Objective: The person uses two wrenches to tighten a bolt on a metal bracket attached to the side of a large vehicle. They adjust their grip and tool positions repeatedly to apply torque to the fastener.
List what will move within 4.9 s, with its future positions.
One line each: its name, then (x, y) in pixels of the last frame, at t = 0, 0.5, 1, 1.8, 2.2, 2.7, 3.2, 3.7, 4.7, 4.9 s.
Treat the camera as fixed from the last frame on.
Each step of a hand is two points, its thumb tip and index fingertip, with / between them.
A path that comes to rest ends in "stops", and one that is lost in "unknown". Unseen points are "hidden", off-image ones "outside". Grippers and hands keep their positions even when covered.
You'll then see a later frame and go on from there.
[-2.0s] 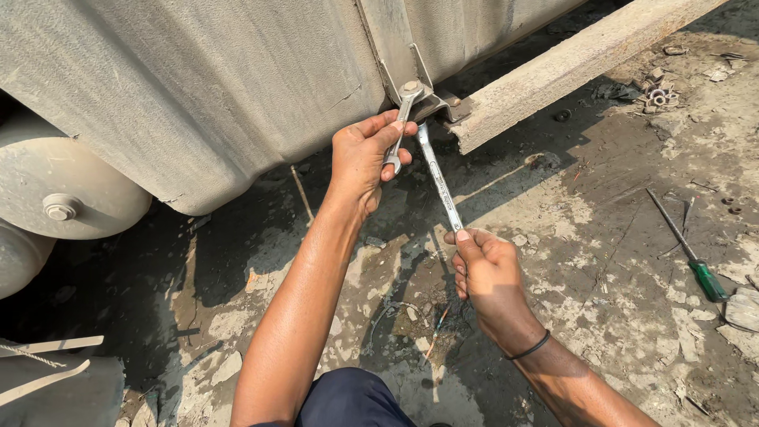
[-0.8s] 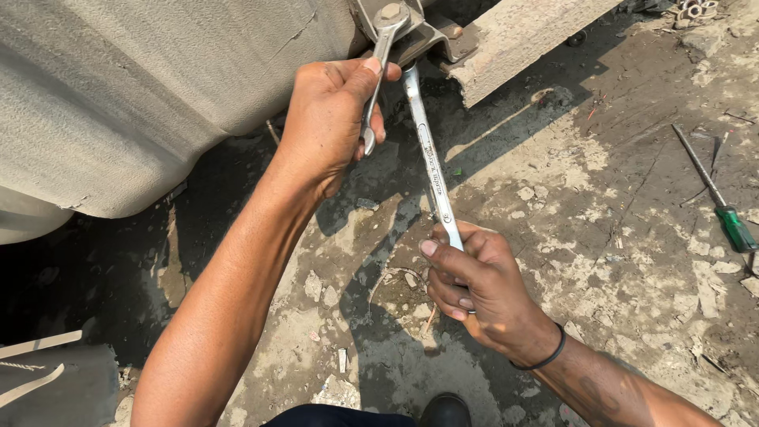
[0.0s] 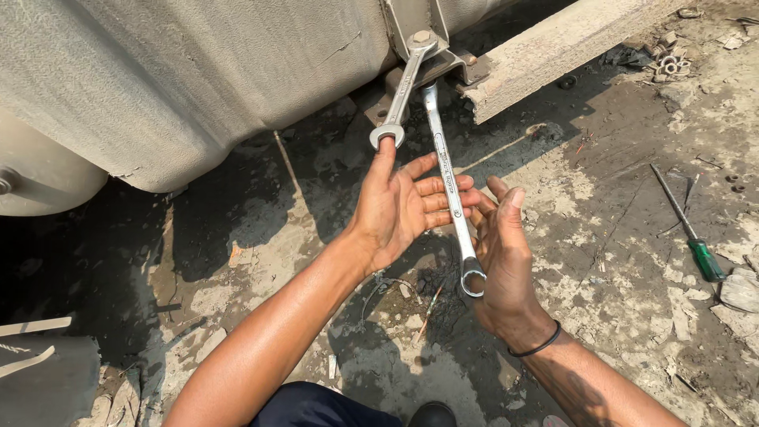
long silver ring wrench: (451, 187) (438, 172) (427, 161) (415, 163) (390, 172) (396, 161) (396, 158) (395, 178) (407, 221) (438, 172)
silver open-end wrench: (404, 89) (407, 80) (387, 74) stops
left hand: (379, 151)/(433, 167) (390, 139)/(454, 159) (407, 147)/(447, 162) (414, 162)/(435, 173) (397, 173)/(407, 191) (392, 158)/(406, 180) (395, 145)/(413, 152) (403, 149)/(418, 154) (412, 200)/(415, 206) (430, 157)/(436, 156)
right hand: (528, 199)/(493, 183) (635, 199)/(655, 196) (728, 168)/(627, 135) (605, 217)/(586, 170) (432, 203)/(391, 187) (392, 213)/(384, 205) (375, 215)/(362, 215) (384, 229)/(367, 235) (405, 254)/(394, 264) (464, 209)/(466, 239)

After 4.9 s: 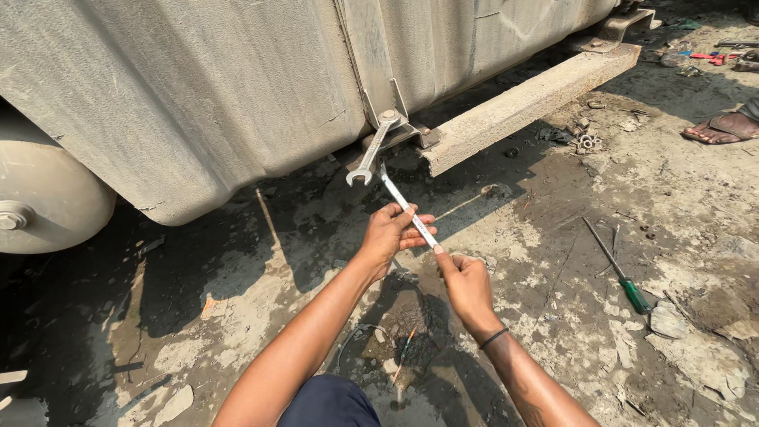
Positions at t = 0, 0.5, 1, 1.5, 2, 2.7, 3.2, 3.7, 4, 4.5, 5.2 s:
long silver ring wrench: (416, 221) (454, 201) (455, 184) (452, 182) (446, 194) (383, 210) (388, 214) (423, 229) (466, 212) (481, 194) (475, 212)
left hand: (409, 208)/(414, 208) (442, 186)/(452, 192) (439, 178)/(451, 181) (440, 178)/(451, 179) (477, 187)/(464, 190) (399, 235)/(394, 224) (394, 210)/(399, 230) (419, 216)/(432, 232) (462, 200)/(477, 211) (471, 183)/(490, 193) (462, 197)/(477, 206)
right hand: (440, 252)/(444, 280) (483, 218)/(514, 257) (483, 202)/(506, 225) (491, 202)/(506, 234) (477, 221)/(482, 247) (359, 260)/(344, 271) (358, 272)/(347, 286) (441, 266)/(431, 287) (507, 239)/(501, 262) (529, 197)/(531, 221) (509, 232)/(506, 259)

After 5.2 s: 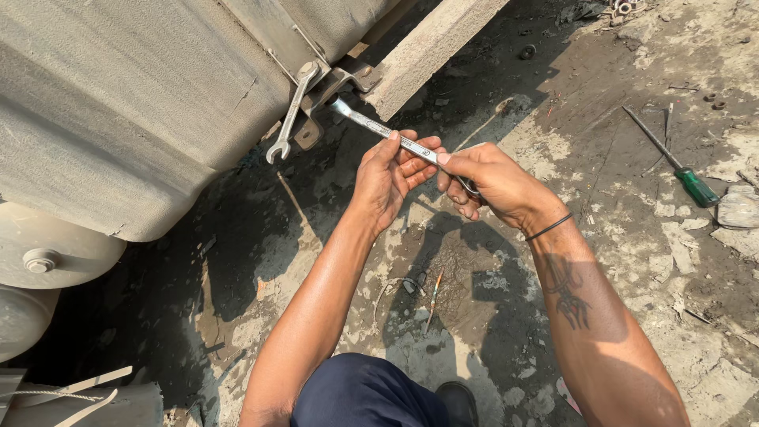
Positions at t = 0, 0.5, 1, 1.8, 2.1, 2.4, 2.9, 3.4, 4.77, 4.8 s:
long silver ring wrench: (407, 144) (387, 137) (334, 186) (355, 192) (391, 167) (398, 134) (400, 131) (402, 134) (427, 168) (430, 169)
left hand: (394, 131)/(416, 134) (412, 124)/(412, 130) (344, 197)/(327, 208) (353, 194)/(366, 209) (386, 156)/(403, 162) (392, 132)/(409, 136) (394, 125)/(414, 130) (394, 127)/(415, 134) (424, 180)/(430, 183) (425, 179)/(432, 183)
right hand: (442, 156)/(448, 187) (436, 161)/(442, 184) (310, 229)/(307, 245) (355, 233)/(350, 254) (411, 181)/(428, 212) (433, 159)/(446, 170) (438, 150)/(448, 157) (449, 163)/(452, 167) (424, 192)/(453, 168) (426, 192)/(455, 167)

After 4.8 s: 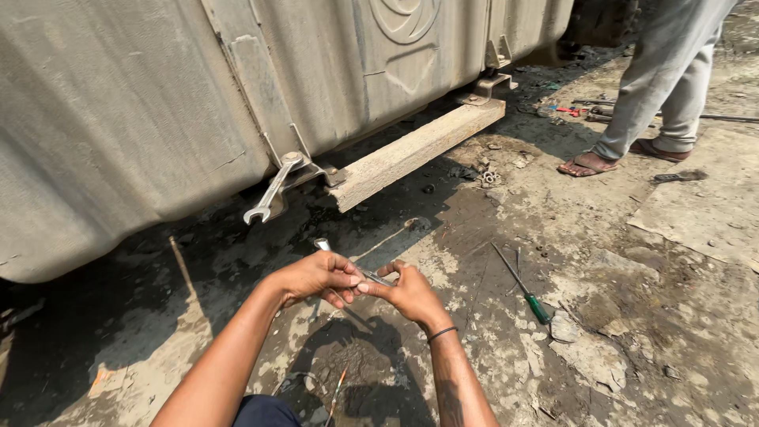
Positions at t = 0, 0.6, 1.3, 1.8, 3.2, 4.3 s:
long silver ring wrench: (362, 272) (362, 268) (368, 261) (352, 242) (338, 238) (272, 259)
left hand: (357, 279)/(361, 284) (356, 298)/(359, 299) (355, 273)/(357, 277) (341, 231)/(351, 243) (329, 226)/(343, 231) (290, 268)/(289, 257)
right hand: (358, 291)/(382, 274) (364, 305)/(382, 272) (366, 279)/(382, 260) (371, 272)/(377, 258) (358, 261)/(362, 258) (249, 284)/(243, 306)

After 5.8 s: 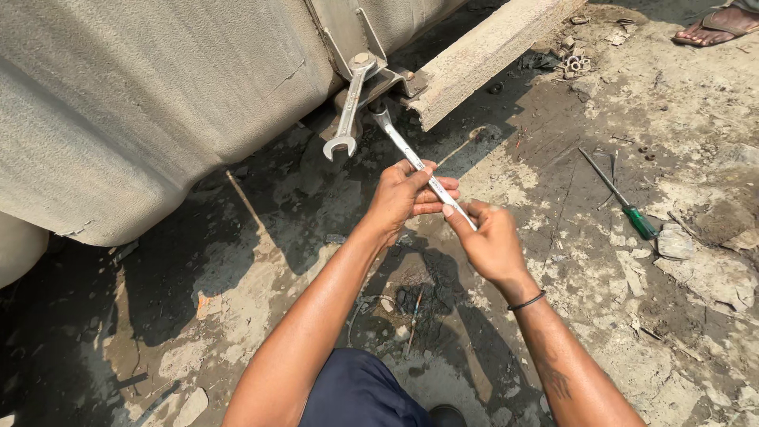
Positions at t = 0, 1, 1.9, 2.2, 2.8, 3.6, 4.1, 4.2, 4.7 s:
long silver ring wrench: (427, 176) (468, 128) (399, 188) (344, 176) (432, 171) (457, 125) (419, 166) (390, 189) (340, 178)
left hand: (426, 165)/(432, 166) (451, 125)/(463, 122) (417, 192)/(410, 185) (341, 172)/(357, 192) (426, 162)/(440, 167) (463, 121)/(465, 115) (449, 171)/(432, 165) (416, 208)/(396, 197) (346, 165)/(346, 199)
right hand: (445, 210)/(451, 215) (519, 145)/(522, 162) (393, 243)/(383, 248) (290, 237)/(290, 225) (461, 205)/(458, 214) (514, 143)/(518, 163) (443, 212)/(439, 229) (382, 241)/(372, 244) (291, 238)/(291, 226)

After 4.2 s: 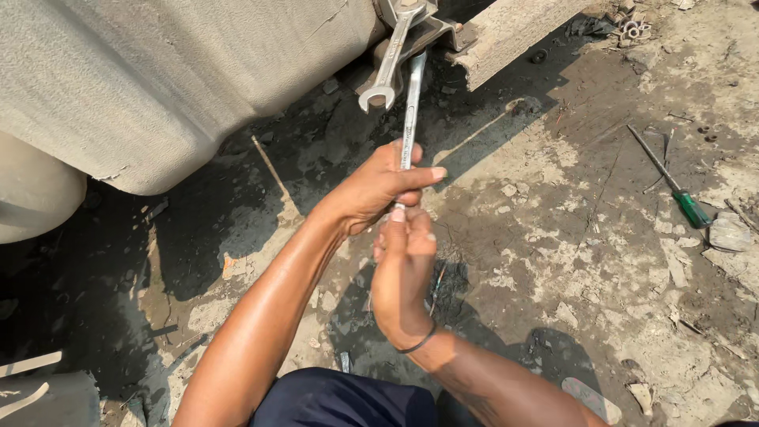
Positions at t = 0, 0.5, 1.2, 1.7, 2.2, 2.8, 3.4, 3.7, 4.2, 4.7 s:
long silver ring wrench: (407, 154) (356, 141) (359, 188) (433, 159) (510, 116) (512, 119) (509, 117) (471, 124) (352, 172) (438, 156)
left hand: (434, 176)/(413, 164) (362, 128)/(362, 164) (361, 179)/(359, 201) (427, 145)/(438, 149) (483, 102)/(499, 101) (484, 107)/(489, 106) (505, 92)/(520, 99) (508, 102)/(504, 128) (370, 164)/(364, 179) (427, 137)/(448, 138)
right hand: (397, 209)/(386, 212) (304, 202)/(305, 190) (324, 227)/(311, 230) (456, 189)/(456, 219) (542, 121)/(563, 139) (558, 122)/(555, 152) (560, 131)/(564, 161) (513, 153)/(517, 182) (331, 213)/(335, 204) (451, 205)/(457, 230)

